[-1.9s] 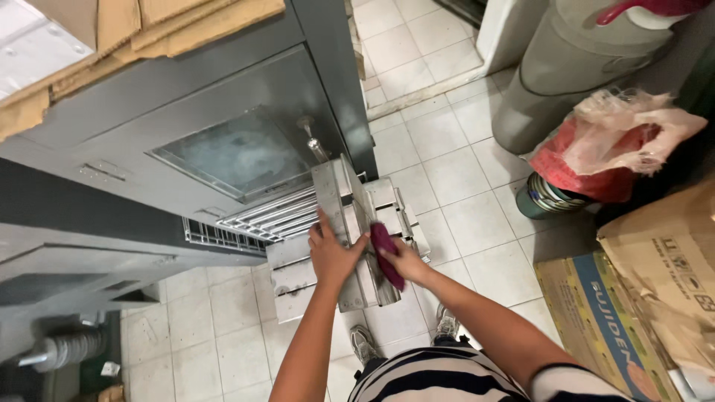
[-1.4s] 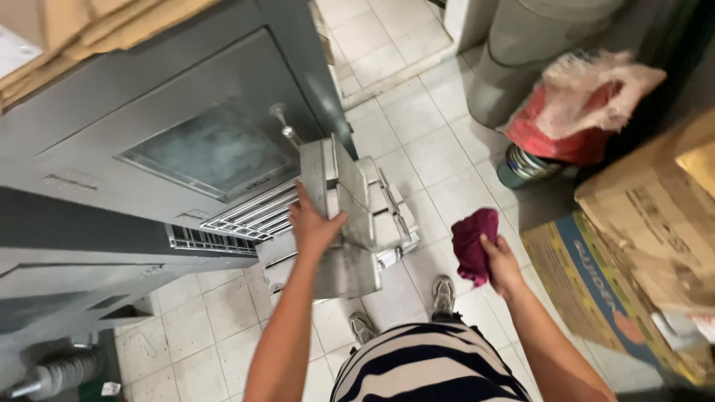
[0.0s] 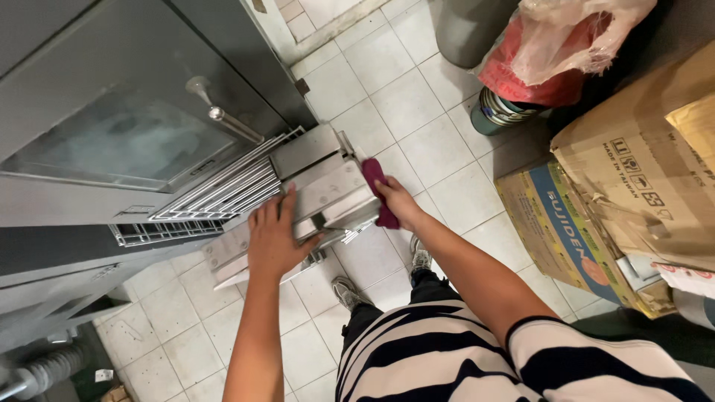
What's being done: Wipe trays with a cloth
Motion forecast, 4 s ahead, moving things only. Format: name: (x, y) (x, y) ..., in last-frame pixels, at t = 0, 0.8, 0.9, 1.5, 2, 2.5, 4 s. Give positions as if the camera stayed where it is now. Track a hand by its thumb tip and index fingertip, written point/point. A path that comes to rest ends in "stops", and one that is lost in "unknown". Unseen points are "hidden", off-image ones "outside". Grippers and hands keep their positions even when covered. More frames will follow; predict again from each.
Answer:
maroon cloth: (379, 192) (380, 192) (372, 178) (373, 174) (383, 199) (388, 174) (349, 243)
metal multi-loaf baking tray: (298, 220) (314, 200) (313, 200) (299, 214) (294, 221) (297, 221) (308, 201)
left hand: (322, 248)/(294, 196) (330, 248)/(298, 195) (330, 247)/(299, 195) (328, 241)/(300, 187) (329, 240)/(303, 187) (334, 239)/(304, 187) (296, 220)/(330, 209)
right hand: (375, 189)/(375, 188) (370, 182)/(374, 185) (368, 175)/(368, 176) (366, 173)/(365, 176) (380, 196)/(371, 189) (395, 170)/(395, 160) (349, 243)/(350, 225)

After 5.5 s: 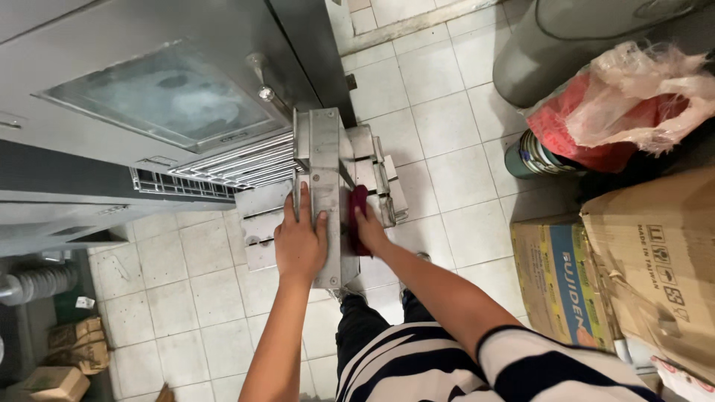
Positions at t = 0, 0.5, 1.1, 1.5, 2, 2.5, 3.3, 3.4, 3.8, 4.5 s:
maroon cloth: (357, 218) (349, 190) (362, 194) (350, 195) (366, 253) (356, 150) (347, 145) (345, 164) (348, 196) (355, 259)
right hand: (354, 207)/(358, 201) (351, 184)/(349, 174) (350, 179)/(343, 170) (351, 189)/(356, 176) (361, 245)/(362, 240) (358, 138)/(364, 137) (350, 132)/(354, 124) (346, 164)/(346, 152) (347, 194)/(353, 177) (357, 239)/(363, 228)

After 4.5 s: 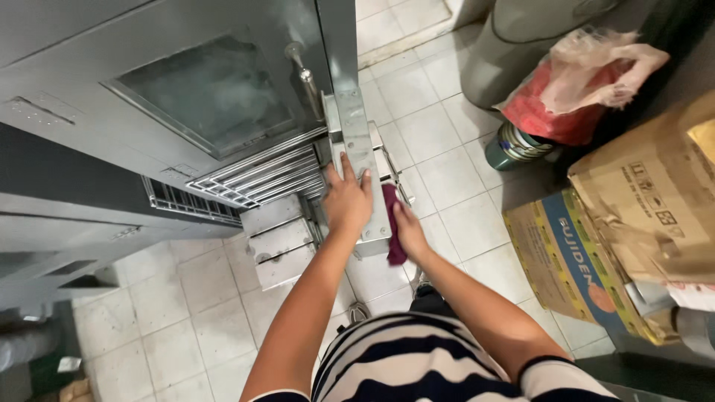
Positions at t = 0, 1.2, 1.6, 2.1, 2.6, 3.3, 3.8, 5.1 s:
maroon cloth: (393, 226) (394, 234) (383, 165) (382, 171) (410, 199) (452, 174) (397, 190) (365, 143)
left hand: (369, 179)/(343, 161) (371, 184)/(347, 168) (367, 180)/(344, 164) (363, 178)/(344, 164) (365, 182)/(347, 165) (370, 187)/(350, 163) (365, 182)/(348, 159) (344, 176)/(336, 174)
right hand: (395, 202)/(394, 200) (386, 205)/(385, 200) (388, 142)/(386, 135) (385, 144)/(385, 144) (415, 183)/(416, 183) (474, 161)/(451, 149) (402, 199)/(394, 191) (360, 130)/(369, 113)

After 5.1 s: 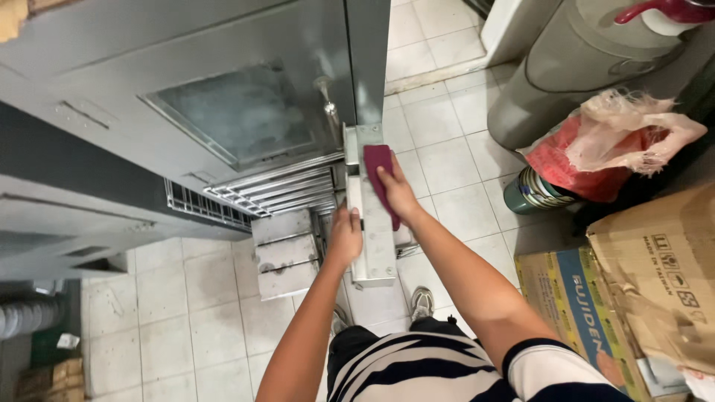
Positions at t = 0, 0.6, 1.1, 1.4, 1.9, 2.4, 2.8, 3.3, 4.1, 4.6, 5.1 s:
maroon cloth: (380, 179) (391, 263) (399, 241) (397, 214) (393, 221) (394, 233) (393, 239) (398, 220) (391, 217) (395, 172) (392, 187)
right hand: (376, 167)/(388, 150) (389, 246)/(396, 240) (399, 220)/(400, 213) (391, 188)/(374, 189) (387, 194)/(374, 199) (388, 204)/(383, 200) (393, 228)/(394, 211) (404, 202)/(404, 196) (391, 192)/(391, 194) (406, 158)/(394, 160) (401, 170)/(385, 171)

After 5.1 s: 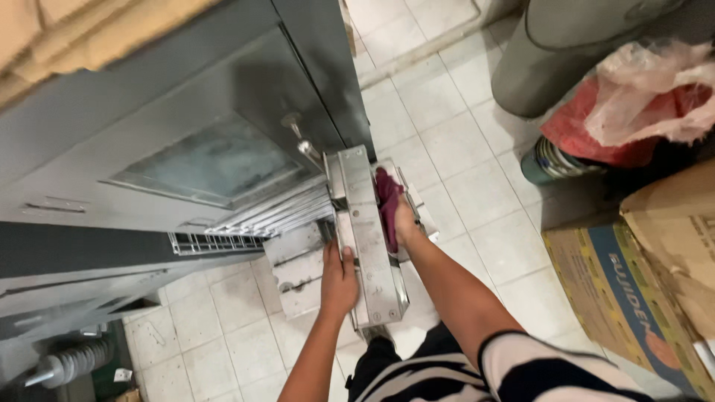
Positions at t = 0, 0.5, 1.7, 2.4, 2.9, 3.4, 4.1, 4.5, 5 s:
maroon cloth: (388, 205) (378, 173) (496, 244) (446, 239) (418, 222) (480, 214) (408, 235) (349, 274) (409, 231)
metal multi-loaf baking tray: (365, 237) (367, 238) (367, 269) (355, 270) (346, 265) (350, 277) (319, 291) (338, 282) (337, 284)
left hand: (347, 250)/(339, 238) (377, 258)/(333, 232) (365, 307)/(370, 240) (381, 301)/(359, 242) (372, 294)/(337, 237) (337, 322)/(295, 271) (336, 324)/(276, 270) (334, 323)/(277, 270) (335, 316)/(278, 268)
right hand: (394, 187)/(378, 188) (372, 142)/(368, 141) (498, 216)/(478, 222) (451, 221)/(436, 222) (406, 244)/(404, 226) (489, 216)/(482, 213) (397, 261)/(395, 238) (338, 312)/(326, 289) (389, 263)/(382, 244)

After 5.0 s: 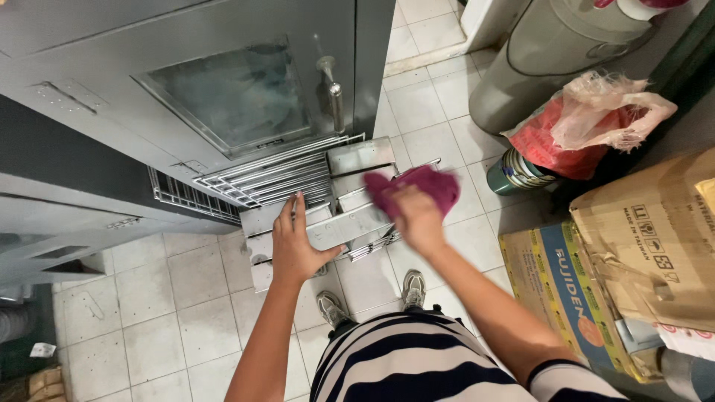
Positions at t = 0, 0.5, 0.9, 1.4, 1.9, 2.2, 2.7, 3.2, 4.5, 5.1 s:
maroon cloth: (416, 190) (440, 178) (452, 175) (467, 196) (385, 227) (380, 196) (387, 206) (385, 182) (383, 245) (385, 268)
metal multi-loaf baking tray: (352, 222) (353, 221) (369, 214) (378, 196) (371, 198) (362, 198) (362, 198) (362, 197) (360, 189) (358, 195)
left hand: (343, 254)/(300, 198) (348, 256)/(308, 199) (379, 249)/(375, 188) (387, 208)/(348, 163) (370, 189)/(332, 167) (359, 186)/(325, 170) (356, 187)/(326, 171) (355, 186)/(326, 169) (355, 186)/(330, 165) (352, 186)/(317, 163)
right hand: (393, 218)/(389, 199) (438, 199)/(435, 181) (469, 172)/(464, 165) (489, 182)/(476, 181) (384, 218)/(380, 223) (383, 186)/(377, 193) (391, 193)/(389, 201) (380, 179)/(384, 180) (384, 246)/(378, 252) (390, 253)/(385, 257)

